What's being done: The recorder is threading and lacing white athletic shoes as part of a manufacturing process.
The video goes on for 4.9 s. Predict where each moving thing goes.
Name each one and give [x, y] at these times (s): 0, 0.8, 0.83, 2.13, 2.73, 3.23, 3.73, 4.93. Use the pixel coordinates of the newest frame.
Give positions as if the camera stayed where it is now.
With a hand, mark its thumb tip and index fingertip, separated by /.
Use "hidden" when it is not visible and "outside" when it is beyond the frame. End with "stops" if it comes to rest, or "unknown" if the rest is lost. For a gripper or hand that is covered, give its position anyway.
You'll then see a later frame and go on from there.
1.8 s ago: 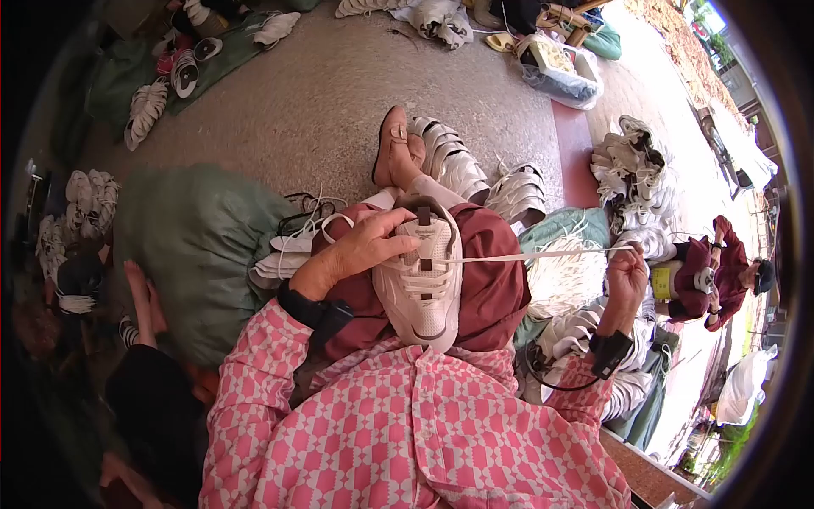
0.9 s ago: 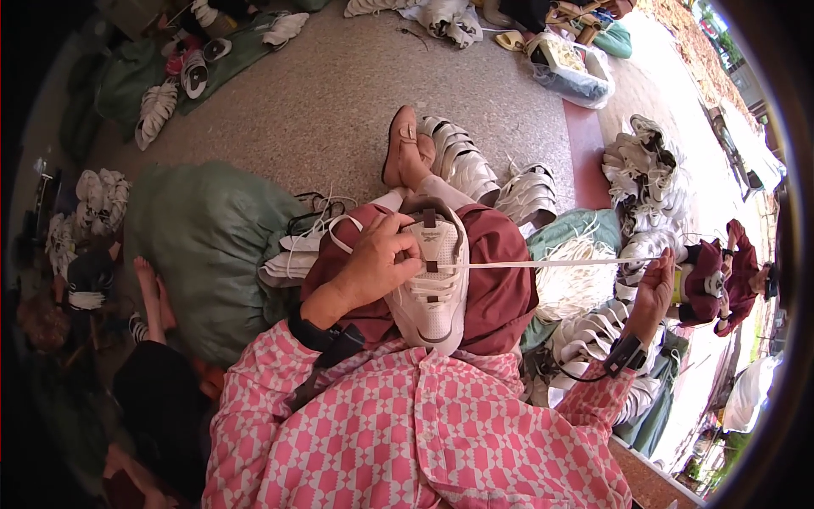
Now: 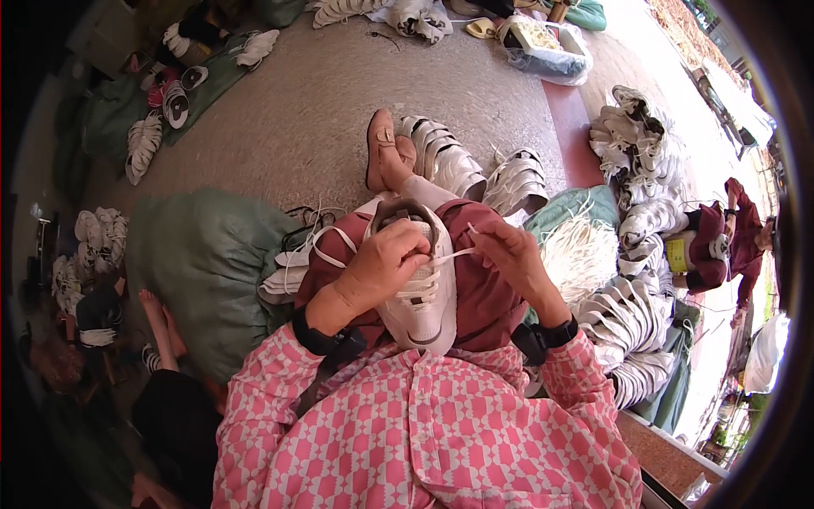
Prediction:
white shoelace: [439, 261] [440, 273] [440, 273] [430, 273] [405, 239] [404, 261] [401, 263] [431, 264]
left hand: [423, 258]/[424, 247] [433, 266]/[431, 258] [433, 266]/[431, 258] [428, 262]/[427, 254] [258, 132]/[253, 132] [355, 249]/[348, 239] [373, 288]/[375, 245] [427, 260]/[428, 249]
right hand: [487, 232]/[483, 234] [458, 260]/[462, 258] [459, 260]/[462, 259] [451, 267]/[447, 256] [450, 262]/[432, 240] [451, 251]/[436, 237] [453, 275]/[450, 262] [460, 263]/[458, 250]

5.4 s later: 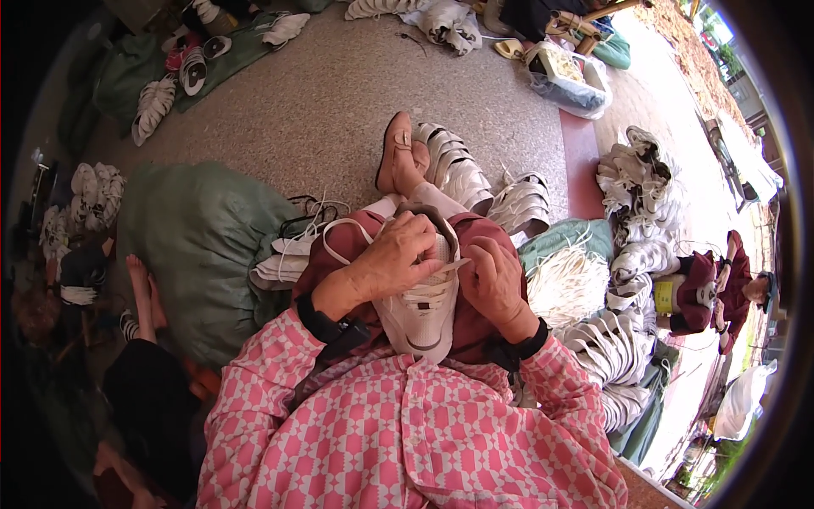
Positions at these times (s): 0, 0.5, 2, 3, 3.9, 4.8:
white shoelace: [439, 272] [434, 273] [373, 262] [377, 260] [364, 267] [410, 277]
left hand: [435, 267]/[430, 254] [433, 251]/[424, 243] [236, 229]/[223, 240] [354, 274]/[384, 290] [174, 241]/[187, 231] [395, 271]/[391, 280]
right hand: [464, 263]/[465, 249] [467, 275]/[467, 263] [428, 270]/[424, 259] [424, 277]/[421, 266] [422, 257]/[423, 252] [422, 267]/[418, 259]

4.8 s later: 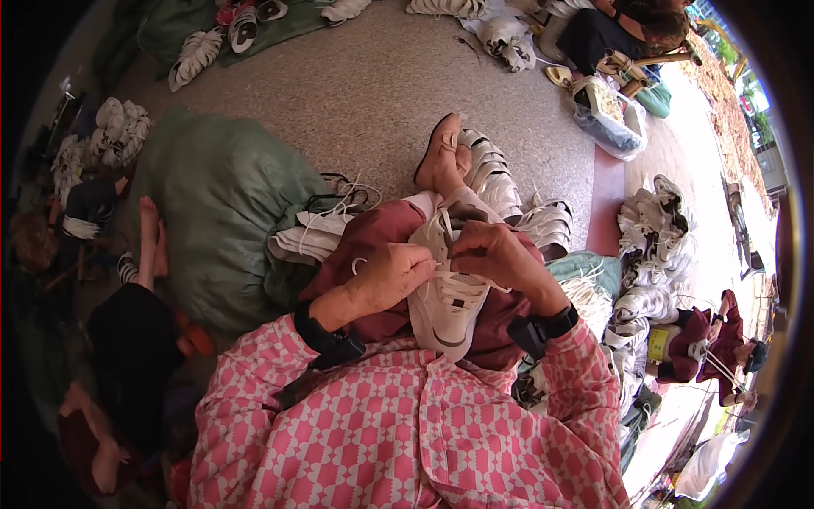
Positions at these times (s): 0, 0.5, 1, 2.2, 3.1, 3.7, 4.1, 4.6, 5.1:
white athletic shoe: [445, 288] [447, 288] [451, 289] [453, 284] [453, 284] [451, 289] [454, 282] [455, 282] [464, 282]
white shoelace: [445, 274] [449, 276] [452, 278] [466, 257] [469, 257] [461, 284] [471, 270] stops
left hand: [432, 265]/[425, 274] [437, 262]/[427, 270] [437, 268]/[433, 258] [450, 293]/[436, 281] [461, 259]/[450, 247] [470, 271]/[463, 246] [485, 264]/[474, 250] [474, 255]/[473, 249] [479, 253]/[478, 254]
right hand: [458, 267]/[456, 258] [456, 270]/[453, 260] [452, 271]/[452, 259] [531, 234]/[536, 230] [492, 238]/[495, 240] [490, 213]/[481, 191] [526, 219]/[518, 240] [510, 234]/[500, 261] [509, 226]/[500, 234]

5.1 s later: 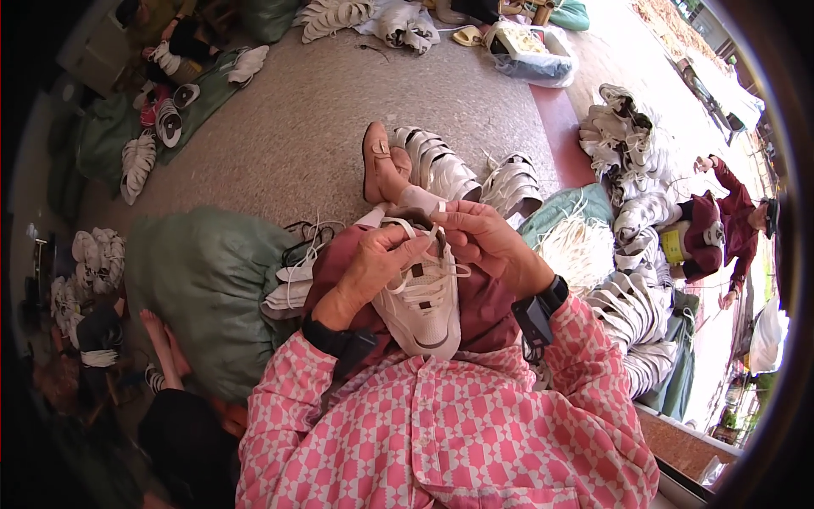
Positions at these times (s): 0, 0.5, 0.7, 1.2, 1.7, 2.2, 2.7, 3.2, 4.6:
white shoelace: [430, 265] [426, 258] [431, 255] [423, 254] [422, 258] [419, 259] [416, 259] [420, 259] [413, 267]
left hand: [426, 250]/[429, 251] [408, 256]/[412, 248] [421, 268]/[423, 242] [405, 275]/[426, 225] [412, 242]/[430, 228] [357, 206]/[408, 229] [282, 259]/[287, 238] [374, 271]/[378, 260] [282, 277]/[272, 263]
right hand: [443, 214]/[439, 224] [499, 205]/[483, 213] [495, 205]/[477, 211] [454, 203]/[433, 207] [461, 228]/[443, 234] [493, 232]/[476, 238] [504, 194]/[490, 195] [550, 210]/[535, 194] [497, 211]/[491, 218]

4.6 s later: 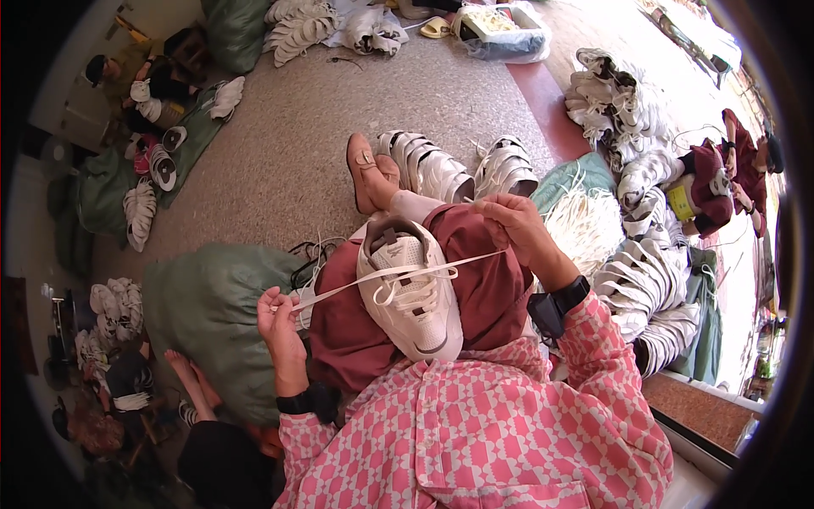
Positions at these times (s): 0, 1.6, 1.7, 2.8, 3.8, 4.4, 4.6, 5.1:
white athletic shoe: [408, 288] [412, 294] [411, 294] [408, 291] [406, 302] [415, 298] stops
white shoelace: [407, 272] [420, 277] [419, 278] [408, 264] [407, 266] [412, 264] [432, 270] [433, 272]
left hand: [286, 301]/[275, 288] [417, 259]/[414, 250] [416, 257]/[412, 249] [370, 246]/[369, 243] [354, 232]/[361, 233] [372, 253]/[379, 249] [429, 249]/[429, 244] [433, 246]/[427, 247]
right hand: [483, 203]/[477, 211] [442, 231]/[439, 256] [445, 222]/[437, 252] [432, 227]/[407, 214] [447, 259]/[437, 242] [454, 249]/[442, 241] [453, 247]/[453, 246] [455, 246]/[442, 236]

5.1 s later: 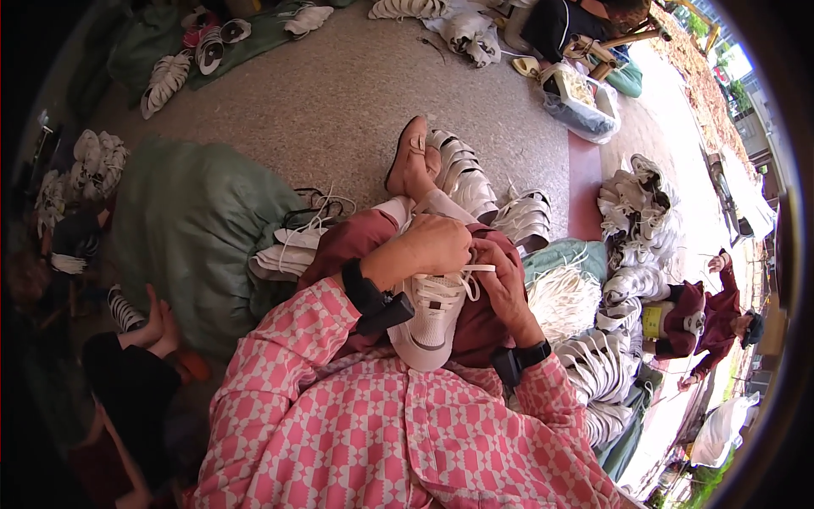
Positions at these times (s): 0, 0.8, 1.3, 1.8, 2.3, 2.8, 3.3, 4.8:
white shoelace: [449, 277] [419, 270] [440, 261] [435, 250] [424, 251] [411, 259] [409, 252] [435, 278]
left hand: [461, 255]/[453, 253] [419, 202]/[471, 189] [398, 202]/[400, 173] [386, 205]/[381, 202] [327, 175]/[344, 163] [307, 186]/[317, 164] [321, 196]/[335, 185] [411, 253]/[407, 266]
right hand: [480, 264]/[473, 249] [434, 279]/[418, 243] [434, 179]/[431, 172] [460, 243]/[452, 237] [449, 265]/[440, 255] [432, 274]/[437, 263] [432, 273]/[437, 264] [433, 258]/[427, 246]

